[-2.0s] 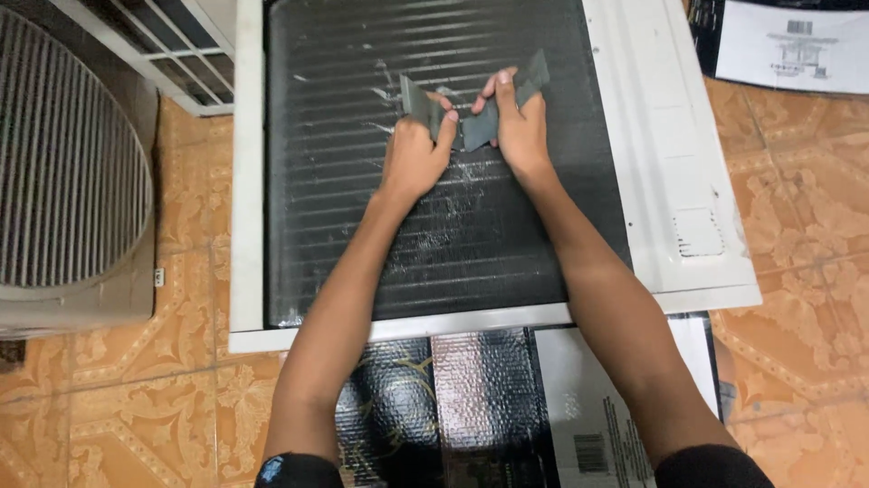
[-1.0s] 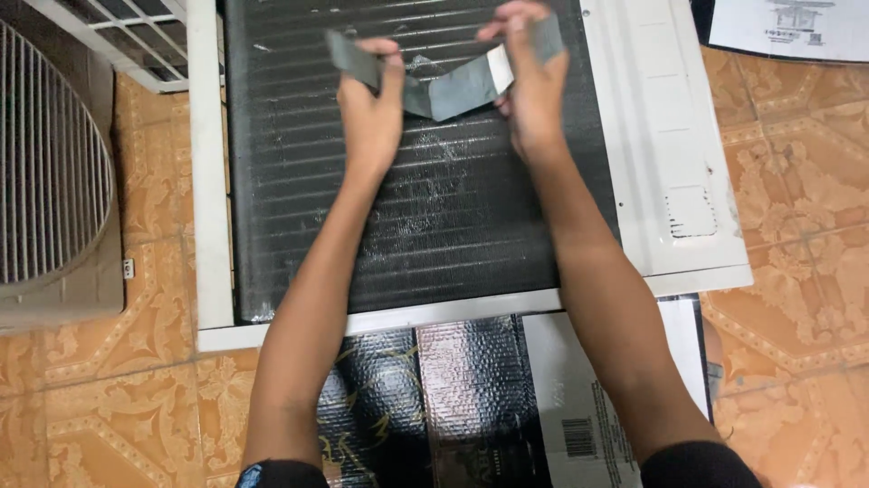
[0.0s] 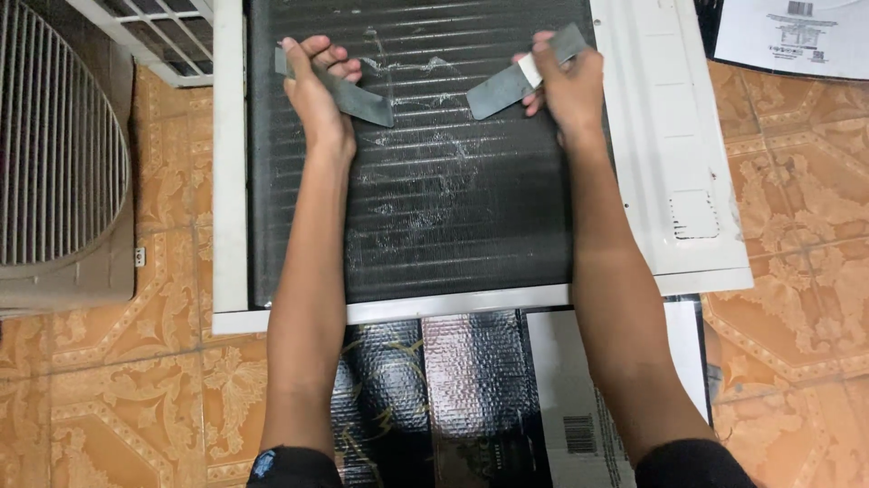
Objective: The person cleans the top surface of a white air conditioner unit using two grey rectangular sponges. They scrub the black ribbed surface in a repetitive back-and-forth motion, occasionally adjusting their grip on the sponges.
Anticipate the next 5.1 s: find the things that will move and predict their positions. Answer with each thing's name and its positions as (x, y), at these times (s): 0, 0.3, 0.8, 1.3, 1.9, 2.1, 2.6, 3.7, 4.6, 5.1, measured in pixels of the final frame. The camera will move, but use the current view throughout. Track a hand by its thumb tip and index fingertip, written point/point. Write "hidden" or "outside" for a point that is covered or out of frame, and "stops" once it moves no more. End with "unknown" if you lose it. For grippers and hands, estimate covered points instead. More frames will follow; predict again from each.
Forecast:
plain grey rectangular strip: (334, 87) (352, 84) (326, 86) (344, 69) (366, 65) (379, 70) (342, 73) (316, 60) (311, 70) (313, 68)
grey rectangular strip with white band: (528, 73) (516, 77) (569, 32) (497, 65) (502, 61) (486, 69) (515, 53) (459, 84) (503, 50) (449, 132)
left hand: (285, 45)/(328, 42) (312, 44)/(354, 45) (266, 54)/(309, 42) (340, 67)/(317, 35) (361, 77)/(338, 54) (366, 85)/(343, 63) (324, 56)/(323, 53) (295, 52)/(283, 44) (286, 54)/(273, 48) (286, 52)/(269, 44)
right hand: (542, 44)/(541, 34) (519, 49)/(511, 46) (588, 34)/(600, 19) (503, 80)/(522, 55) (513, 78)/(518, 59) (499, 86)/(503, 68) (539, 37)/(540, 52) (470, 101)/(488, 83) (506, 64)/(527, 52) (462, 142)/(472, 130)

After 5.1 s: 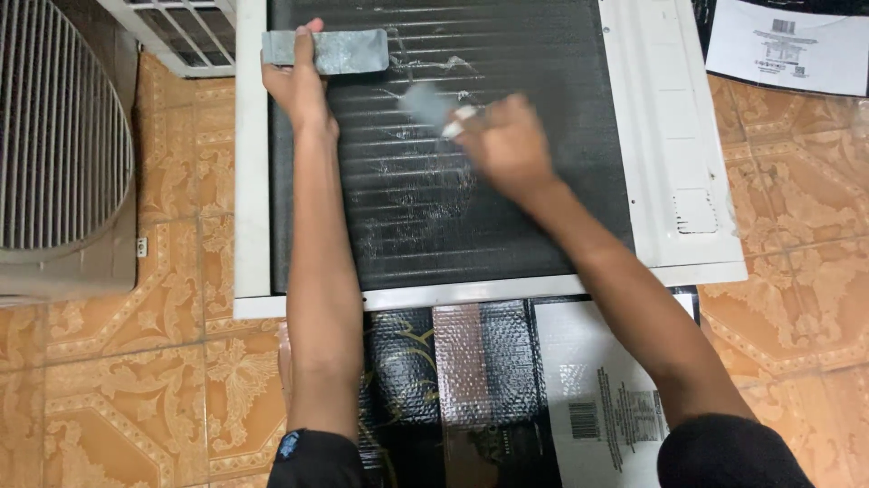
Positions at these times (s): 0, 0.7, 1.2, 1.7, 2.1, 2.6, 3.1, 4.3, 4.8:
plain grey rectangular strip: (326, 50) (334, 56) (405, 69) (411, 75) (408, 71) (400, 68) (384, 61) (437, 79) (428, 47)
grey rectangular strip with white band: (455, 122) (510, 172) (499, 67) (534, 139) (507, 71) (497, 200) (450, 47) (545, 73) (526, 92)
left hand: (302, 32)/(284, 23) (315, 35)/(302, 31) (417, 51)/(379, 8) (417, 57)/(395, 17) (415, 54)/(393, 16) (407, 51)/(391, 15) (389, 37)/(369, 8) (440, 72)/(423, 25) (439, 63)/(435, 21)
right hand: (468, 132)/(477, 121) (516, 190)/(536, 194) (515, 91)/(521, 55) (526, 175)/(547, 186) (502, 106)/(520, 124) (497, 230)/(520, 242) (456, 78)/(475, 84) (539, 38)/(549, 26) unknown

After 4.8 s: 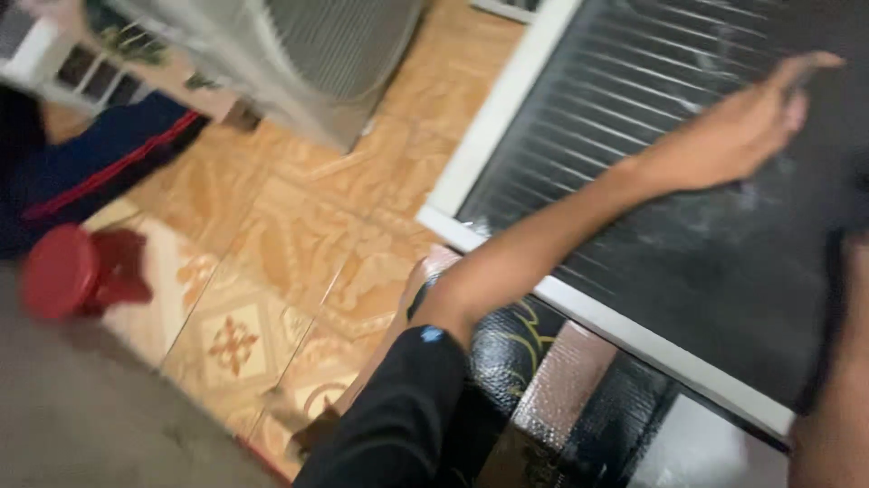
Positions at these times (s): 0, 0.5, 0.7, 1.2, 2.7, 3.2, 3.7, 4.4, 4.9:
plain grey rectangular strip: (794, 84) (830, 110) (812, 101) (819, 119) (808, 133) (810, 132) (787, 113) (755, 109) (696, 96)
grey rectangular strip with white band: outside (846, 188) (830, 191) (847, 164) (845, 167) outside outside outside outside
left hand: (794, 105)/(828, 60) (815, 136)/(848, 88) (822, 120)/(852, 94) (816, 138)/(836, 104) (818, 160)/(813, 123) (828, 150)/(825, 135) (808, 127)/(809, 124) (766, 105)/(769, 110) (696, 74)/(689, 88)

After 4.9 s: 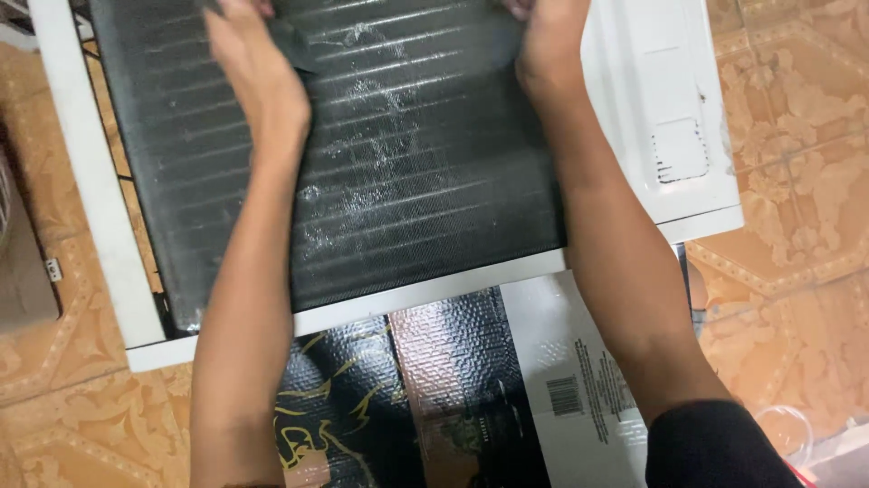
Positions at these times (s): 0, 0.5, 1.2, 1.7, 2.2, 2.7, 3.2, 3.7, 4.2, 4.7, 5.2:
plain grey rectangular strip: (269, 24) (166, 28) (135, 24) (134, 16) (165, 6) outside outside outside (154, 4) outside outside
grey rectangular strip with white band: (508, 41) (522, 23) (541, 13) (528, 28) (516, 22) (500, 39) (507, 33) (510, 30) (505, 30) (507, 25) outside
left hand: (230, 6)/(263, 14) (65, 44)/outside (95, 2)/(157, 33) outside/(138, 10) outside/(176, 6) outside outside/(133, 6) outside outside outside outside/(187, 8)
right hand: outside/(530, 22) outside outside outside outside outside outside outside outside outside outside

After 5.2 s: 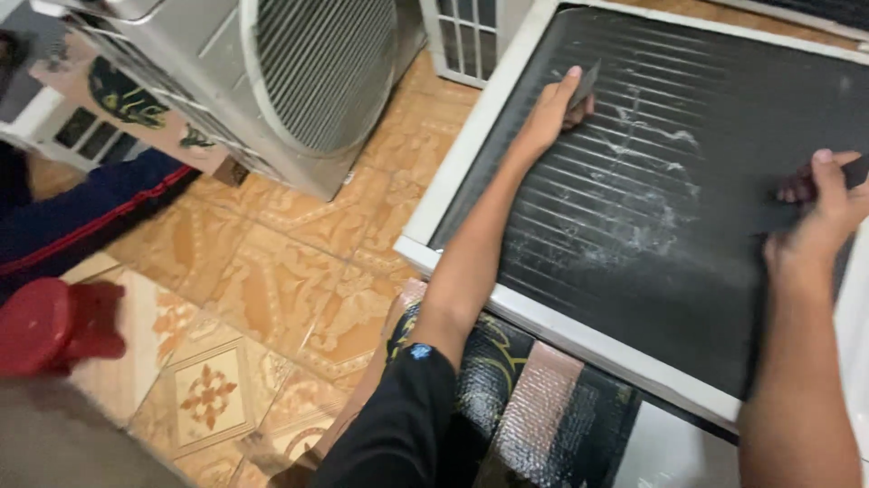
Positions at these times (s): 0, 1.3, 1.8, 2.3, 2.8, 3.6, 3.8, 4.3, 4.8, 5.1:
plain grey rectangular strip: (584, 89) (612, 112) (613, 113) (635, 113) (632, 127) (644, 126) (642, 121) (638, 127) (649, 129) (650, 131)
grey rectangular strip with white band: (842, 176) (791, 185) (768, 186) (750, 174) (739, 193) (751, 197) (757, 179) (752, 178) (779, 167) (773, 164)
left hand: (572, 71)/(587, 113) (612, 80)/(632, 123) (617, 85)/(647, 124) (633, 96)/(635, 129) (637, 96)/(630, 134) (638, 107)/(628, 155) (637, 100)/(623, 143) (638, 104)/(632, 141) (649, 107)/(637, 144) (651, 110)/(633, 149)
right hand: (824, 160)/(827, 168) (773, 167)/(774, 172) (766, 159)/(763, 161) (718, 164)/(716, 176) (766, 156)/(736, 177) (785, 158)/(748, 178) (755, 156)/(731, 171) (752, 156)/(728, 171) (770, 151)/(743, 169) (754, 151)/(737, 164)

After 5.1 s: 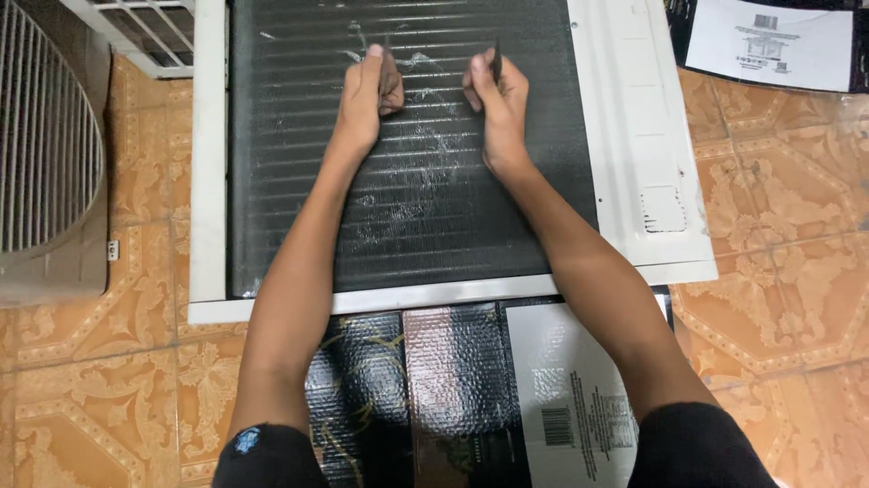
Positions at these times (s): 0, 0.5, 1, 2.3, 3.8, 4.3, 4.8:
plain grey rectangular strip: (386, 70) (382, 75) (371, 100) (384, 111) (375, 95) (400, 107) (400, 104)
grey rectangular strip with white band: (496, 70) (497, 70) (502, 82) (489, 111) (491, 154) (522, 115) (514, 116)
left hand: (374, 48)/(381, 94) (371, 49)/(382, 90) (363, 57)/(385, 94) (388, 69)/(392, 106) (376, 71)/(379, 96) (398, 63)/(404, 118) (395, 66)/(397, 96)
right hand: (476, 63)/(470, 79) (463, 64)/(463, 71) (477, 72)/(510, 10) (467, 103)/(473, 134) (483, 105)/(489, 137) (491, 100)/(499, 132) (482, 107)/(487, 136)

